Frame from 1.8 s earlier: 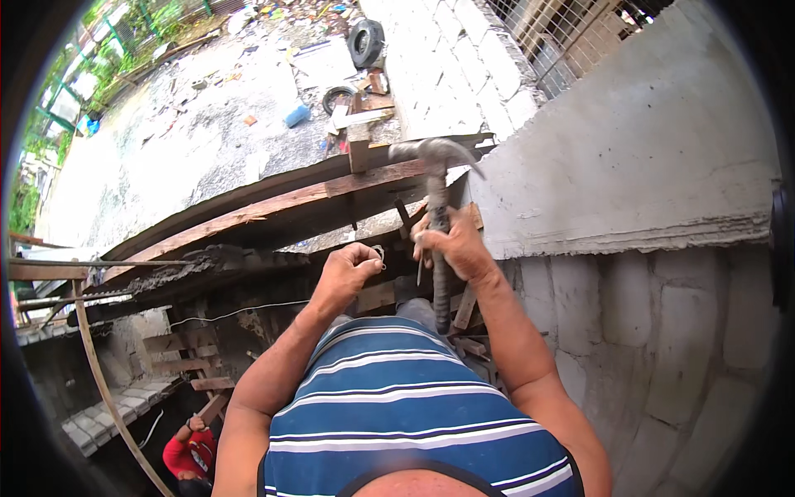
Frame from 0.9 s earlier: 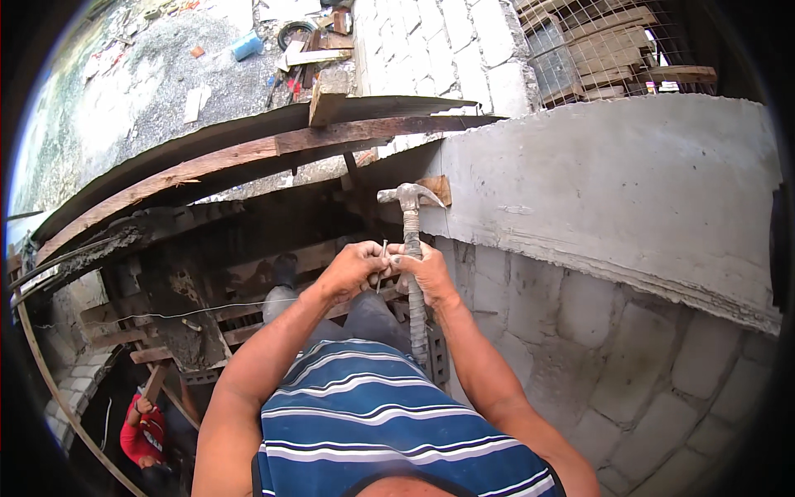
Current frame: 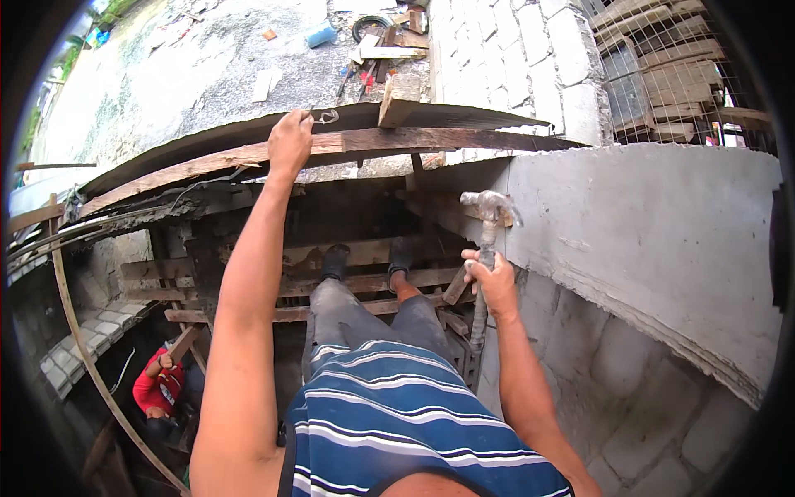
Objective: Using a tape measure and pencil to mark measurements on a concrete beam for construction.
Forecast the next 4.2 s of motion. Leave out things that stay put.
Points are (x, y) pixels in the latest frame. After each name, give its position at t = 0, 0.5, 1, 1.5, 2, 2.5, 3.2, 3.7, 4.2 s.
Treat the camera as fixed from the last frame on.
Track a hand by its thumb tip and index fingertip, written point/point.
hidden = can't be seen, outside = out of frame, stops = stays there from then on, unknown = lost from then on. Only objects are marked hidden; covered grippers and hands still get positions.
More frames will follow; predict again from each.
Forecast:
claw hammer with wrapped handle: (486, 261) (471, 297) (489, 296) (602, 251) (589, 223) (566, 207) (540, 195) (532, 198) (527, 179)
long steel nail: (429, 225) (418, 211) (407, 198) (535, 191) (535, 190) (534, 187) hidden hidden (537, 188)
left hand: (310, 116)/(307, 116) (317, 124)/(317, 119) (404, 186)/(401, 185) (530, 185)/(532, 183) (532, 184)/(535, 181) (537, 184)/(542, 184) (533, 184)/(540, 188) (540, 196)/(544, 201) (538, 189)/(542, 191)
right hand: (471, 264)/(472, 256) (458, 300)/(461, 297) (475, 300)/(481, 297) (591, 265)/(591, 268) (582, 243)/(591, 239) (562, 228)/(577, 212) (545, 218)/(564, 208) (542, 214)/(564, 211) (532, 199)/(558, 193)

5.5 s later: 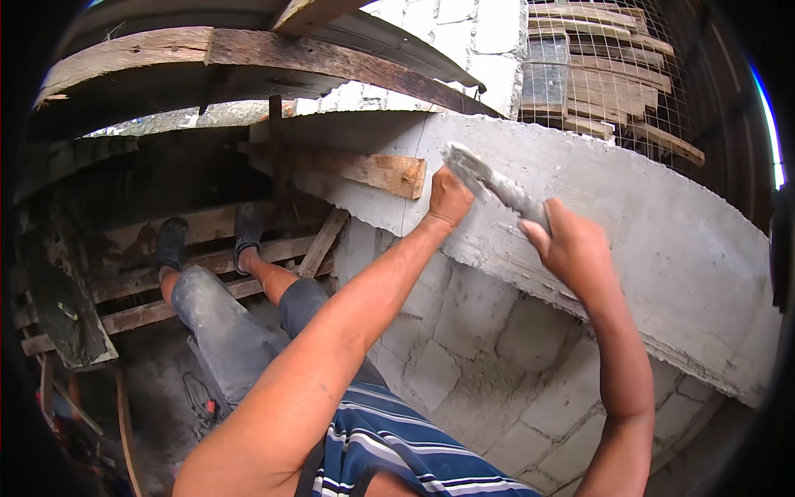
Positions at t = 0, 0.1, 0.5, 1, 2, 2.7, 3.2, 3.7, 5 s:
claw hammer with wrapped handle: (509, 194) (514, 181) (514, 171) (520, 180) (499, 165) (509, 153) (506, 225) (375, 344) (201, 316)
long steel nail: hidden hidden hidden (468, 165) hidden hidden hidden (514, 165) hidden
left hand: (474, 171)/(475, 169) (471, 171)/(470, 169) (471, 170)/(469, 171) (476, 168)/(475, 165) (479, 177)/(477, 172) (483, 175)/(485, 169) (473, 170)/(467, 151) outside (219, 355)/(215, 313)
right hand: (522, 222)/(551, 219) (525, 214)/(554, 210) (526, 211)/(557, 213) (534, 221)/(559, 221) (517, 224)/(552, 212) (521, 194)/(556, 195) (503, 286)/(518, 271) (372, 364)/(378, 367) (255, 372)/(231, 320)

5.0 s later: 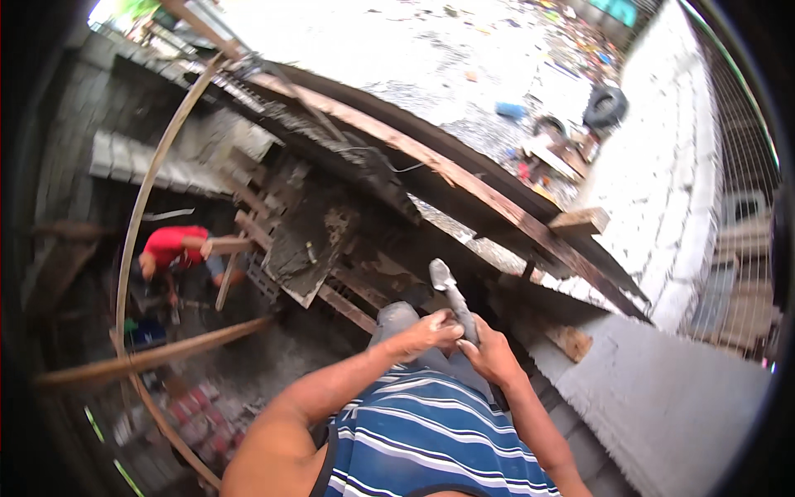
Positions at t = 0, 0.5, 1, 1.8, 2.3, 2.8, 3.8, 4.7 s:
claw hammer with wrapped handle: (461, 311) (311, 270) (251, 259) (229, 246) (224, 246) (221, 242) (210, 234) hidden
long thin white string line: (395, 169) (370, 164) (382, 158) (273, 166) (321, 162) (310, 169) (371, 212) (393, 202)
left hand: (456, 326)/(460, 319) (311, 250)/(309, 255) (250, 246)/(252, 250) (224, 236)/(228, 240) (219, 235)/(222, 236) (214, 232)/(217, 234) (217, 226)/(216, 226) (441, 304)/(454, 284)
right hand: (458, 346)/(466, 325) (443, 189)/(439, 167) (447, 179)/(434, 167) (399, 241)/(400, 242) (485, 256)/(483, 264) (482, 273)/(481, 280) (496, 307)/(495, 311) (541, 294)/(534, 293)

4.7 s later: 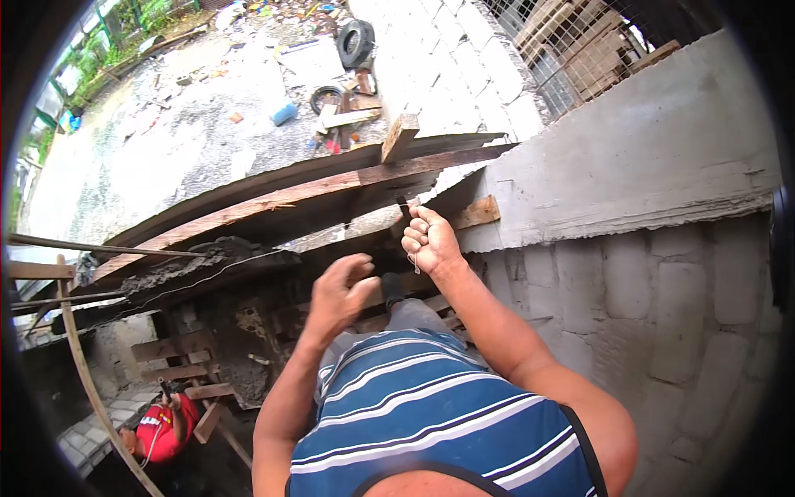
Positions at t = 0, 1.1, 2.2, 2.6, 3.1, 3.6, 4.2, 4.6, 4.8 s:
long thin white string line: (267, 255) (310, 233) (291, 266) (302, 284) (305, 277) (391, 278) (314, 270) (298, 284) (296, 277)
left hand: (366, 281)/(360, 261) (417, 227)/(417, 221) (433, 228)/(433, 223) (439, 230)/(434, 228) (457, 224)/(452, 222) (454, 202)/(450, 204) (453, 212)/(447, 211) (449, 209)/(444, 212) (449, 212)/(445, 217)
right hand: (420, 206)/(415, 211) (425, 220)/(414, 217) (447, 223)/(446, 223) (482, 212)/(468, 220) (484, 212)/(449, 227) (480, 225)/(468, 225) (478, 201)/(466, 208) (452, 215)/(451, 222) (451, 217)/(450, 223)

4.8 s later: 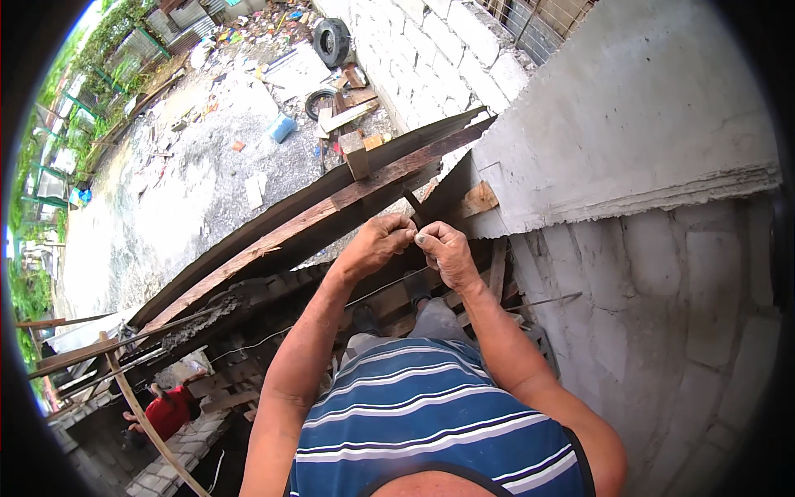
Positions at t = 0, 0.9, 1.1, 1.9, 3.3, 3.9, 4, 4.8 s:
long thin white string line: (273, 335) (276, 339) (273, 346) (269, 341) (293, 331) (295, 310) (298, 317) (345, 268)
left hand: (412, 235)/(410, 239) (402, 226)/(400, 226) (401, 230)/(400, 231) (401, 245)/(403, 245) (424, 236)/(427, 232) (417, 236)/(415, 233) (416, 236)/(412, 232) (467, 218)/(469, 220)
right hand: (419, 237)/(420, 241) (411, 242)/(408, 239) (418, 240)/(412, 239) (412, 244)/(410, 239) (430, 237)/(432, 234) (427, 231)/(432, 229) (426, 232)/(429, 228) (478, 206)/(473, 207)

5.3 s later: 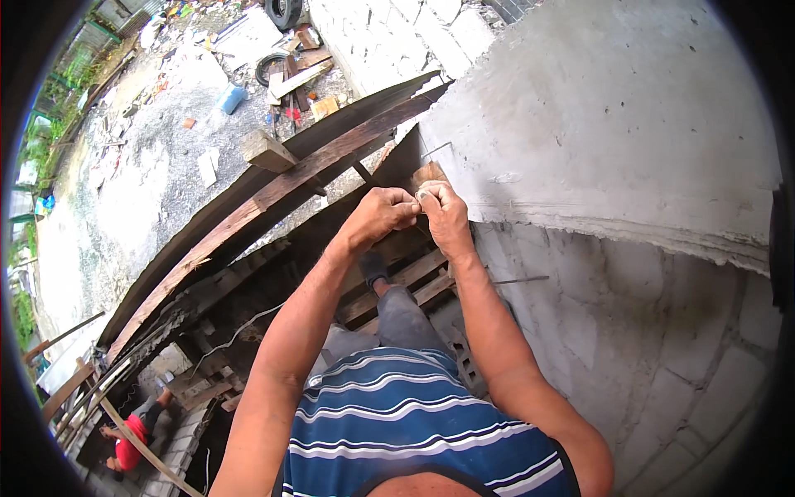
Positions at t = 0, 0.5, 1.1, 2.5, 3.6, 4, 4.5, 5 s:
long thin white string line: (261, 314) (289, 270) (283, 295) (290, 272) (292, 264) (299, 261) (295, 262) (302, 267)
left hand: (419, 209)/(418, 213) (422, 165)/(424, 169) (426, 162)/(431, 167) (420, 165)/(420, 160) (421, 156)/(422, 155) (423, 164)/(421, 159) (422, 160)/(419, 154) (438, 154)/(437, 150)
right hand: (424, 193)/(422, 195) (423, 174)/(411, 174) (433, 171)/(425, 168) (437, 168)/(431, 172) (430, 169)/(425, 170) (434, 169)/(431, 173) (435, 167)/(433, 169) (447, 161)/(440, 164)

